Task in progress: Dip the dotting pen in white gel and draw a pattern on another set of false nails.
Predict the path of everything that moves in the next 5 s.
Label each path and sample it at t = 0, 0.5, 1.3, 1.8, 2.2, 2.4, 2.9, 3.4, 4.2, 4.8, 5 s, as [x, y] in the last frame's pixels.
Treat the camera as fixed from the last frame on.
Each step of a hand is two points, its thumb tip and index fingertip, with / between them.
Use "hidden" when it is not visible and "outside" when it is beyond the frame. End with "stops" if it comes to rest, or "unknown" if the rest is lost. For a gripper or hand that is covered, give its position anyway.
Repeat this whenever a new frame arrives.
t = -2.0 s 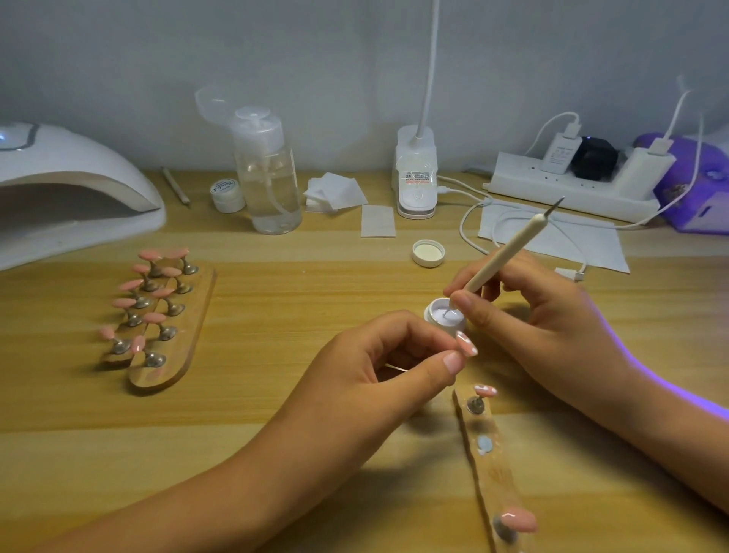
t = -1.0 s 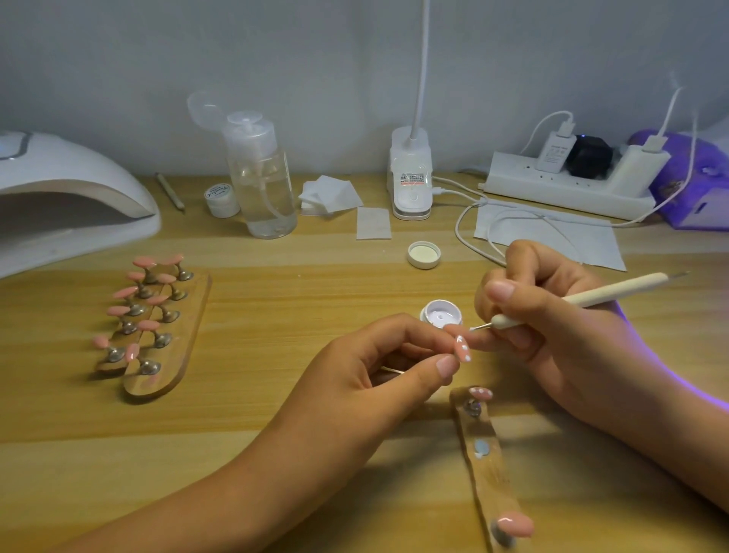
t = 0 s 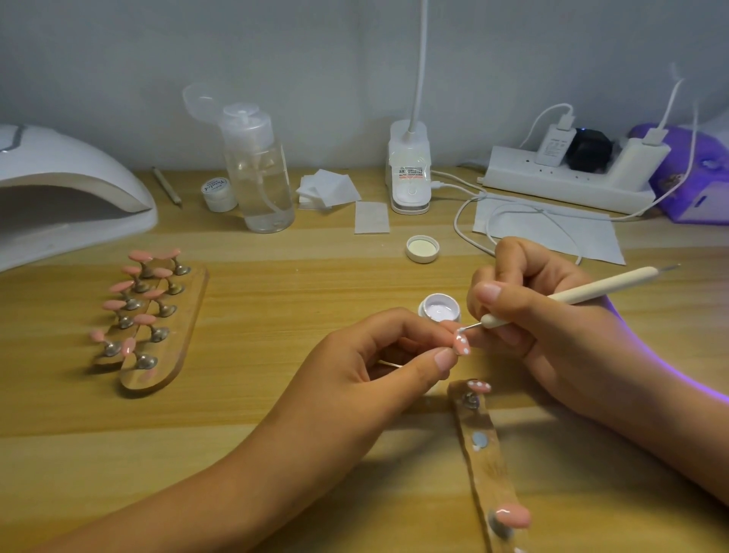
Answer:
cream dotting pen: [569, 296] [578, 287] [576, 291] [574, 299] [574, 299] [574, 298] [572, 292] [573, 303] [572, 302] [585, 273] [591, 266]
pink false nail on metal stand: [460, 343] [461, 344] [467, 349] [467, 350] [465, 349] [466, 350] [467, 352] [468, 350] [467, 349] [456, 345] [500, 406]
left hand: [456, 360]/[469, 356] [454, 360]/[471, 356] [462, 365]/[478, 363] [459, 367]/[472, 370] [458, 367]/[472, 366] [458, 364]/[473, 368] [460, 366]/[475, 360] [459, 368]/[472, 369] [457, 365]/[468, 365] [459, 370]/[471, 356] [501, 428]/[519, 414]
right hand: [479, 292]/[518, 304] [470, 279]/[527, 293] [474, 282]/[529, 297] [485, 298]/[525, 308] [484, 297]/[524, 308] [483, 297]/[522, 308] [479, 281]/[528, 299] [481, 303]/[526, 313] [480, 306]/[523, 316] [501, 250]/[542, 280] [513, 235]/[547, 268]

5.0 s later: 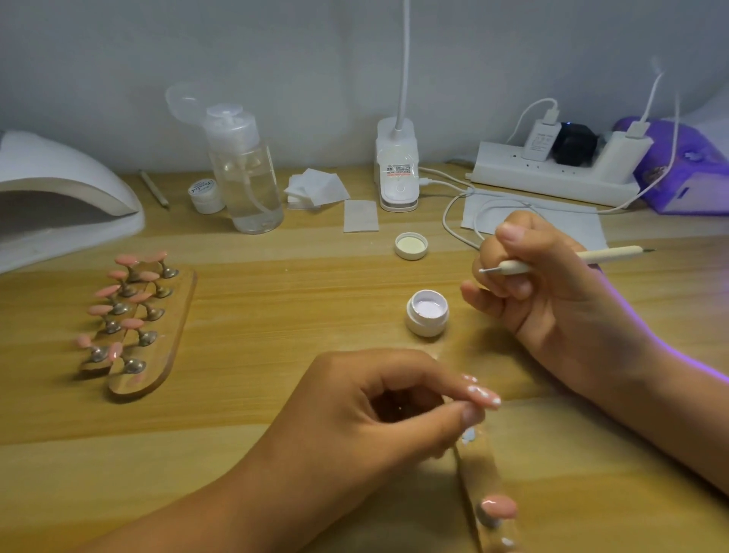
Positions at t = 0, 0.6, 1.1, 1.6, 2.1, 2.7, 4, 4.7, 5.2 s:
cream dotting pen: [572, 259] [569, 260] [508, 254] [500, 263] [502, 262] [548, 270] [554, 289] [548, 292] [549, 292]
pink false nail on metal stand: [482, 399] [477, 425] stops
pink false nail on metal stand: [494, 510] [494, 510] [497, 498] [433, 349] [442, 351] [436, 336] [451, 360] stops
left hand: [485, 421]/[502, 407] [466, 448]/[469, 446] [524, 518]/[499, 495] [464, 387]/[454, 369] [445, 374]/[450, 364] [444, 368]/[436, 352] [462, 387]/[441, 372] stops
right hand: [496, 230]/[530, 262] [492, 239]/[499, 247] [465, 261]/[441, 278] [457, 269]/[443, 287] [457, 269]/[444, 284] [503, 244]/[485, 257] [464, 297]/[508, 311] [451, 311]/[503, 316] [451, 316]/[505, 315]

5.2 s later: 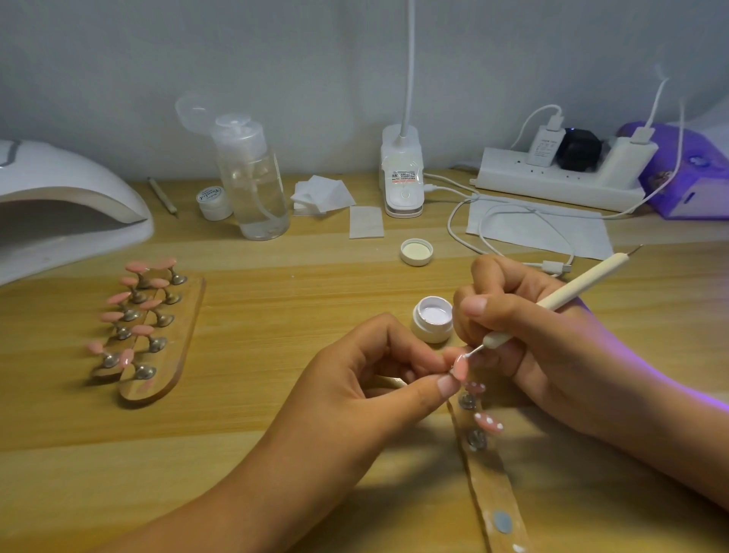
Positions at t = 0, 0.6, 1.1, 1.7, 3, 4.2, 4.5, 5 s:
cream dotting pen: [556, 300] [597, 261] [579, 238] [537, 223] [593, 273] [566, 302] [568, 302] [590, 267]
pink false nail on metal stand: [458, 369] [451, 352] [449, 348] [448, 347] [452, 351] [457, 359] [457, 359] [454, 354]
left hand: [471, 399]/[451, 382] [461, 388]/[459, 355] [451, 373]/[464, 352] [454, 371]/[464, 358] [453, 373]/[464, 360] [457, 380]/[468, 369] stops
right hand: [458, 323]/[512, 323] [536, 231]/[520, 262] [506, 230]/[489, 218] [474, 269]/[467, 259] [493, 269]/[531, 267] [483, 297]/[524, 309] [482, 297]/[524, 312] [519, 230]/[512, 252]

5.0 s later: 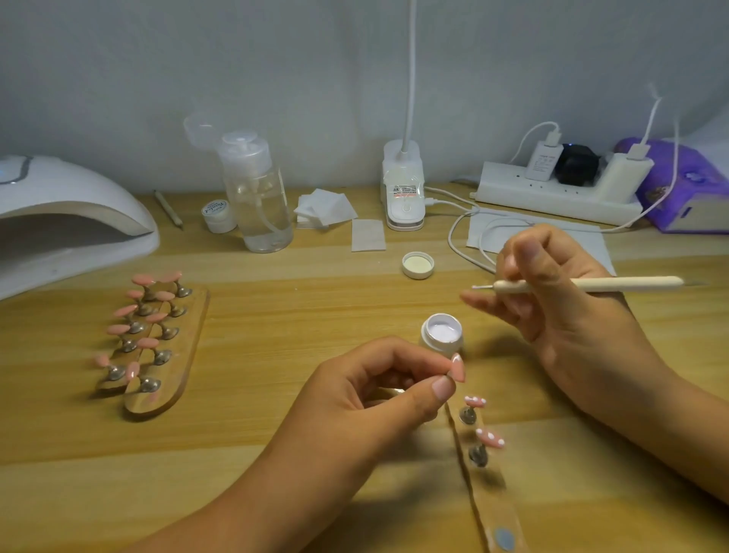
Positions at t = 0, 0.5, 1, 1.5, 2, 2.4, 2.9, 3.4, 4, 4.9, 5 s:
cream dotting pen: [588, 285] [530, 263] [496, 284] [574, 273] [561, 316] [560, 316] [563, 314] [528, 258] [492, 280] [568, 307] [565, 307]
right hand: [517, 248]/[512, 269] [470, 280]/[476, 286] [449, 305]/[451, 308] [503, 270]/[531, 284] [484, 312]/[526, 327] [485, 312]/[524, 325] [491, 301]/[525, 324] [473, 279]/[465, 287] [454, 306]/[444, 309] [493, 303]/[527, 320] [492, 299]/[528, 323]

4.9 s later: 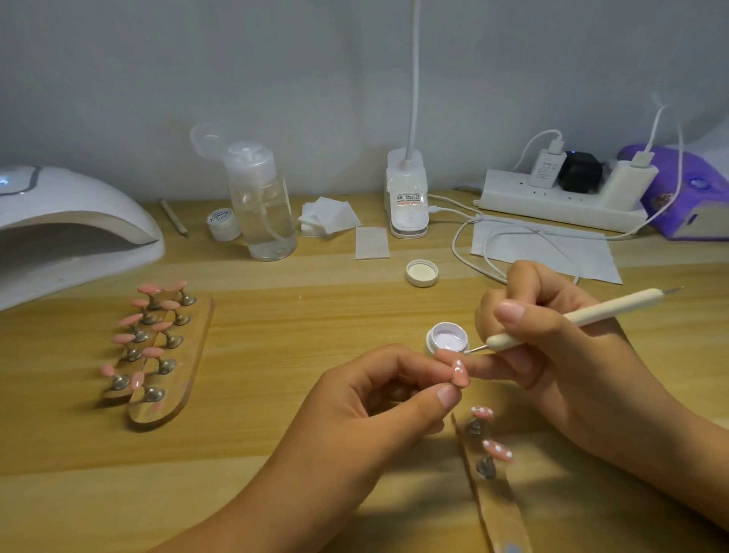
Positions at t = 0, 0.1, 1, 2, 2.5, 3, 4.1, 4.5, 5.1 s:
cream dotting pen: [575, 318] [573, 318] [568, 324] [568, 325] [567, 325] [567, 293] [543, 273] [600, 321] [576, 336]
right hand: [500, 313]/[534, 331] [498, 310]/[535, 334] [490, 318]/[530, 339] [487, 321]/[527, 339] [489, 324]/[528, 339] [501, 279]/[499, 263] [478, 285]/[466, 294] [494, 306]/[530, 315] [485, 334]/[523, 346]

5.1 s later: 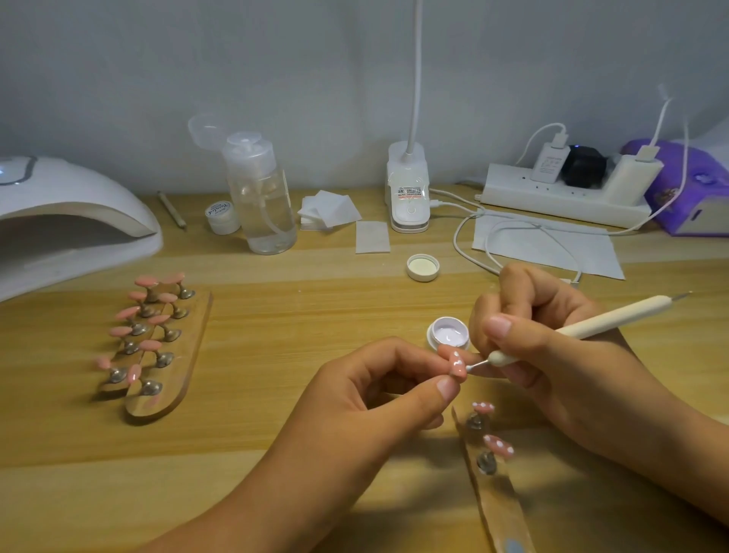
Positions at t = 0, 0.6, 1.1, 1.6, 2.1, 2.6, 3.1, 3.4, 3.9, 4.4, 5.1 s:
cream dotting pen: [581, 330] [580, 333] [579, 335] [581, 333] [579, 334] [579, 334] [578, 332] [571, 273] [513, 283] [568, 254] [585, 327]
pink false nail on metal stand: [457, 365] [457, 367] [457, 367] [458, 367] [457, 367] [458, 367] [457, 367] [459, 368] [454, 360] [442, 345] [451, 358]
left hand: [458, 393]/[469, 386] [459, 394]/[471, 385] [461, 394]/[471, 389] [461, 394]/[471, 389] [466, 397]/[471, 388] [465, 397]/[472, 390] [464, 399]/[471, 388] [464, 401]/[472, 384] [463, 397]/[467, 375] [451, 379]/[455, 356] [459, 389]/[455, 372]
right hand: [488, 327]/[527, 340] [485, 333]/[524, 342] [489, 333]/[522, 346] [489, 334]/[525, 346] [487, 331]/[522, 346] [487, 332]/[522, 345] [489, 332]/[525, 344] [519, 274]/[501, 265] [466, 297]/[457, 308] [491, 272]/[499, 280] [493, 326]/[532, 341]

